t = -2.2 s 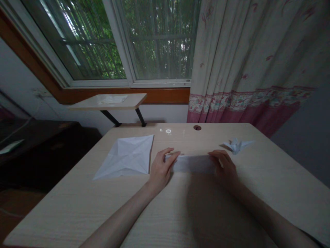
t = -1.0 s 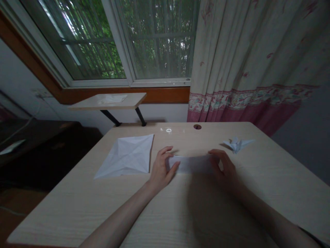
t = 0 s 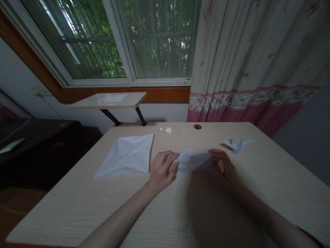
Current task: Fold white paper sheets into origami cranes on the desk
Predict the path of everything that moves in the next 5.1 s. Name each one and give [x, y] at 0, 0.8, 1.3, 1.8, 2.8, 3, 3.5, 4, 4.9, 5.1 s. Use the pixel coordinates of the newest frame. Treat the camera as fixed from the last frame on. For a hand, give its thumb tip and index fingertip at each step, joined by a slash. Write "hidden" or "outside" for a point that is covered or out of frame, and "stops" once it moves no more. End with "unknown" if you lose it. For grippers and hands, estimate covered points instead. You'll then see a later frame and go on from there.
left hand: [176, 163]/[180, 155] [174, 162]/[179, 155] [179, 163]/[170, 143] [180, 170]/[173, 142] [179, 164]/[172, 149] [178, 161]/[175, 156] [182, 166]/[187, 164] [185, 173]/[192, 168] [178, 159]/[180, 160] [178, 157]/[178, 160]
right hand: [215, 162]/[210, 157] [209, 161]/[207, 150] [206, 160]/[205, 154] [208, 163]/[207, 149] [203, 162]/[203, 147] [203, 163]/[199, 151] [203, 164]/[199, 156] [206, 164]/[203, 154] [202, 163]/[202, 154] [198, 170]/[196, 161]

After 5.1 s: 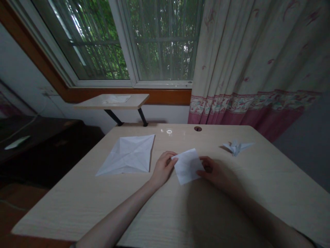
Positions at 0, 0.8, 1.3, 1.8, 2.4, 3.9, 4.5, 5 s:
folded white origami paper: [188, 166] [190, 174] [190, 172] [188, 177] [186, 176] [189, 169] [190, 168] [189, 165]
left hand: [178, 158]/[178, 161] [179, 159]/[178, 164] [182, 168]/[185, 161] [183, 170]/[186, 163] [179, 161]/[181, 157] [190, 174]/[184, 150] [189, 175]/[186, 161] [189, 174]/[184, 162]
right hand: [198, 171]/[196, 162] [201, 169]/[199, 153] [200, 165]/[194, 161] [198, 171]/[190, 167] [194, 188]/[187, 169] [196, 161]/[189, 158] [198, 157]/[193, 149] [198, 156]/[196, 155]

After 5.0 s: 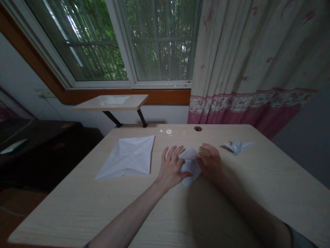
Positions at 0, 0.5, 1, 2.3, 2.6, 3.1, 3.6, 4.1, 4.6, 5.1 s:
left hand: [190, 175]/[185, 163] [190, 176]/[184, 158] [189, 174]/[190, 155] [185, 167]/[181, 150] [186, 167]/[183, 156] [185, 164]/[184, 159] [181, 165]/[184, 155] [180, 162]/[182, 156] [177, 160]/[182, 161] [181, 162]/[182, 162]
right hand: [199, 156]/[197, 155] [199, 158]/[197, 155] [203, 155]/[199, 152] [194, 160]/[191, 155] [194, 160]/[191, 154] [194, 160]/[191, 154] [195, 159]/[192, 149] [194, 158]/[191, 147] [196, 160]/[189, 155] [191, 165]/[186, 162]

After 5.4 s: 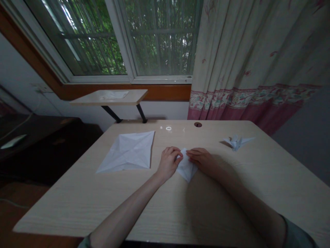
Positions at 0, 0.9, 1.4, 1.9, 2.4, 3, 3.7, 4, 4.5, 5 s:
left hand: [182, 157]/[183, 157] [189, 174]/[186, 162] [182, 157]/[185, 158] [178, 156]/[182, 155] [176, 156]/[181, 154] [178, 163]/[184, 154] [178, 162]/[181, 154] [177, 159]/[181, 152] [176, 158]/[179, 151] [181, 161]/[180, 157]
right hand: [191, 159]/[184, 156] [191, 159]/[184, 155] [191, 159]/[184, 155] [189, 169]/[184, 155] [188, 178]/[184, 155] [193, 161]/[186, 152] [194, 160]/[189, 152] [194, 156]/[189, 153] [195, 156]/[190, 147] [195, 159]/[185, 154]

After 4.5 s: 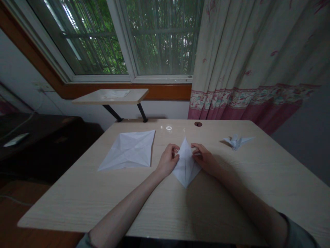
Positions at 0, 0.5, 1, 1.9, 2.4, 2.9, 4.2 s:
left hand: [177, 156]/[179, 150] [181, 160]/[181, 156] [191, 172]/[180, 159] [180, 158]/[184, 159] [183, 169]/[185, 162] [183, 166]/[186, 163] [184, 160]/[183, 163]
right hand: [195, 155]/[190, 146] [195, 157]/[185, 153] [194, 160]/[186, 154] [195, 163]/[188, 156] [199, 166]/[190, 156] [195, 163]/[189, 162] [191, 160]/[190, 163]

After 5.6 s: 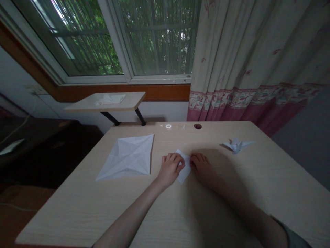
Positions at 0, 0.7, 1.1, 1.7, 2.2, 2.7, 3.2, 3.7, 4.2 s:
left hand: [184, 165]/[184, 164] [182, 166]/[183, 165] [185, 169]/[186, 166] [182, 165]/[185, 164] [181, 163]/[182, 162] [188, 173]/[184, 165] [185, 173]/[187, 163] [182, 167]/[185, 164] [179, 168]/[186, 166]

